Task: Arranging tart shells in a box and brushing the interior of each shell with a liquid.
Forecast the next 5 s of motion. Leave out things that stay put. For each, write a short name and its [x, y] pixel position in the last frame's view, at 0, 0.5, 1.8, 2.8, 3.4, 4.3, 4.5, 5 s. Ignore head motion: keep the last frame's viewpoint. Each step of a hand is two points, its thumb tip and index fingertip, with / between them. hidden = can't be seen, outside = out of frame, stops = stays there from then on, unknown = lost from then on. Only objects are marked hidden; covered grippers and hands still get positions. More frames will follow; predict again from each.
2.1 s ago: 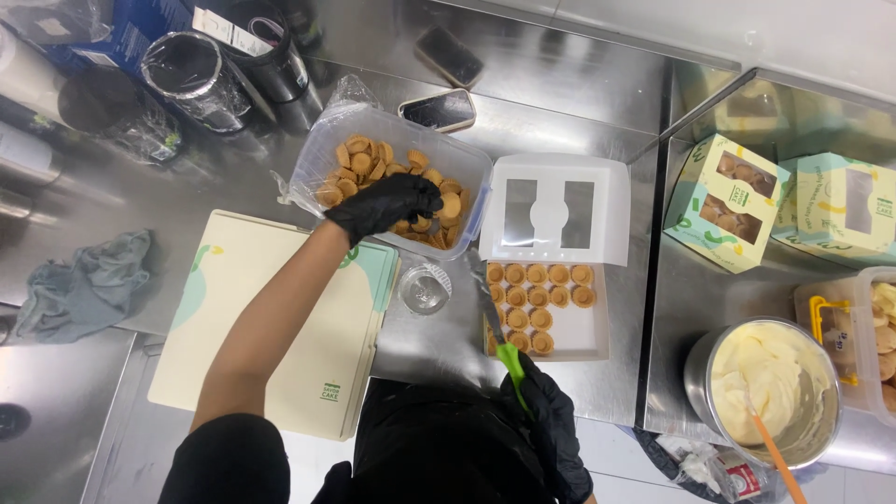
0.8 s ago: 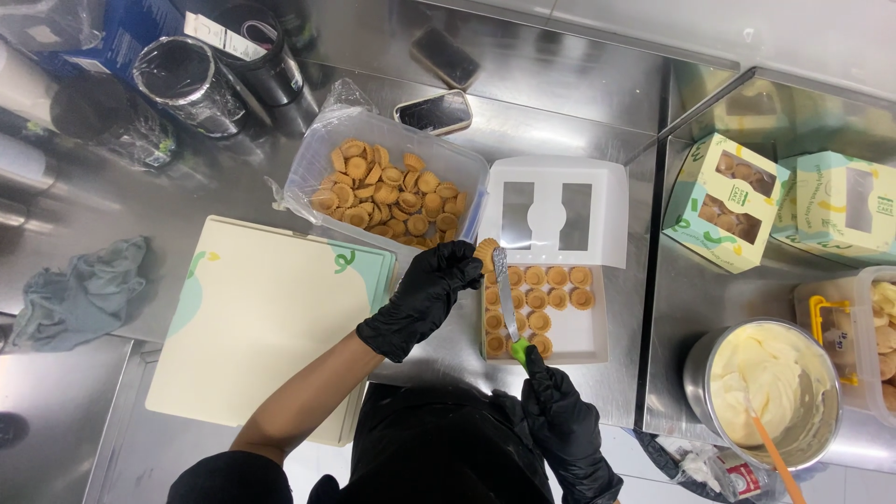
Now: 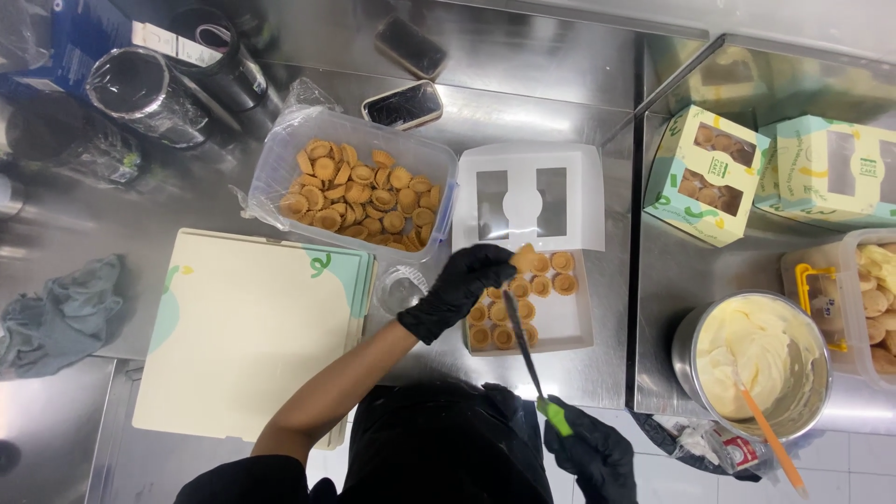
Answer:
green-handled metal spatula: [538, 385] [481, 383] [429, 313] [454, 315] [454, 349] [450, 347] [449, 350] [425, 315]
small tart shell: [525, 259] [551, 300] [540, 305] stops
small tart shell: hidden hidden hidden [363, 285] [392, 285] [475, 293] [558, 313] [566, 297]
left hand: [506, 275]/[511, 263] [539, 320]/[537, 318] [377, 170]/[370, 158] [360, 291]/[358, 281] [381, 294]/[389, 293] [459, 309]/[462, 295] [548, 322]/[549, 314] [550, 316]/[548, 303]
right hand: [565, 442]/[558, 407] [523, 451]/[518, 424] [450, 343]/[448, 321] [489, 330]/[475, 327] [480, 388]/[473, 359] [463, 374]/[458, 344] [459, 378]/[457, 353] [460, 385]/[466, 357]

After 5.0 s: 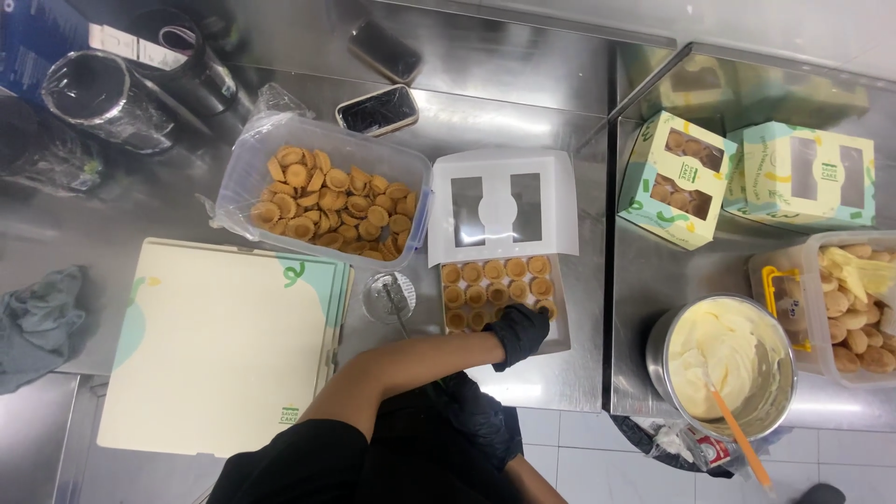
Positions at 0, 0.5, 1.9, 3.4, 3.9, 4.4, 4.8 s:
green-handled metal spatula: [406, 329] [421, 348] [420, 352] [423, 370] [429, 348] [443, 347] [441, 342]
small tart shell: hidden hidden [369, 312] [525, 344] stops
small tart shell: hidden hidden hidden hidden hidden [389, 259] [376, 279]
left hand: [530, 328]/[528, 315] [399, 203]/[387, 202] [362, 318]/[372, 312] [524, 319]/[539, 300] [356, 208]/[355, 205] [366, 266]/[375, 259] [355, 294]/[366, 287]
right hand: [441, 400]/[447, 371] [457, 383]/[448, 368] [449, 407]/[443, 384] [443, 398]/[441, 372] [461, 387]/[451, 366] [478, 391]/[466, 371] [474, 380]/[463, 362]

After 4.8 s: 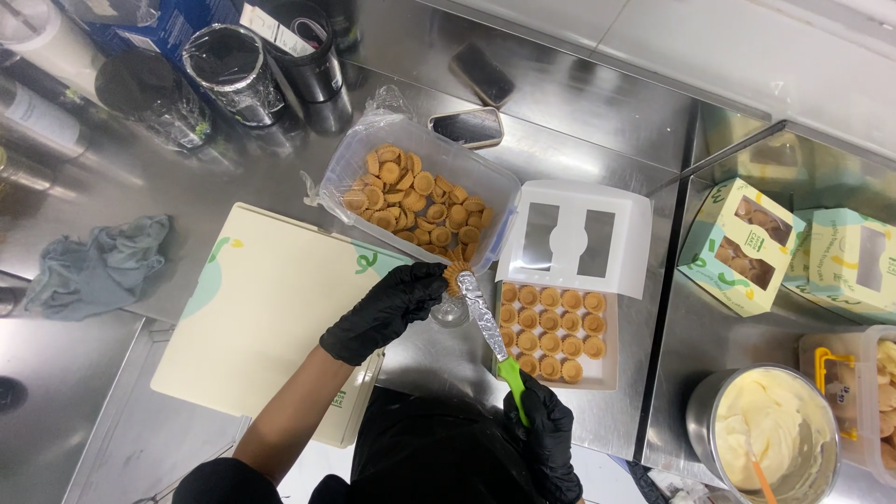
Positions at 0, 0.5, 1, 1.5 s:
small tart shell: [456, 276] [463, 271] [472, 281] [475, 284]
left hand: [436, 285]/[445, 281] [445, 286]/[452, 278] [464, 302]/[463, 286] [457, 305]/[467, 290]
right hand: [526, 393]/[515, 374] [525, 402]/[521, 382] [509, 418]/[513, 392] [511, 418]/[517, 379]

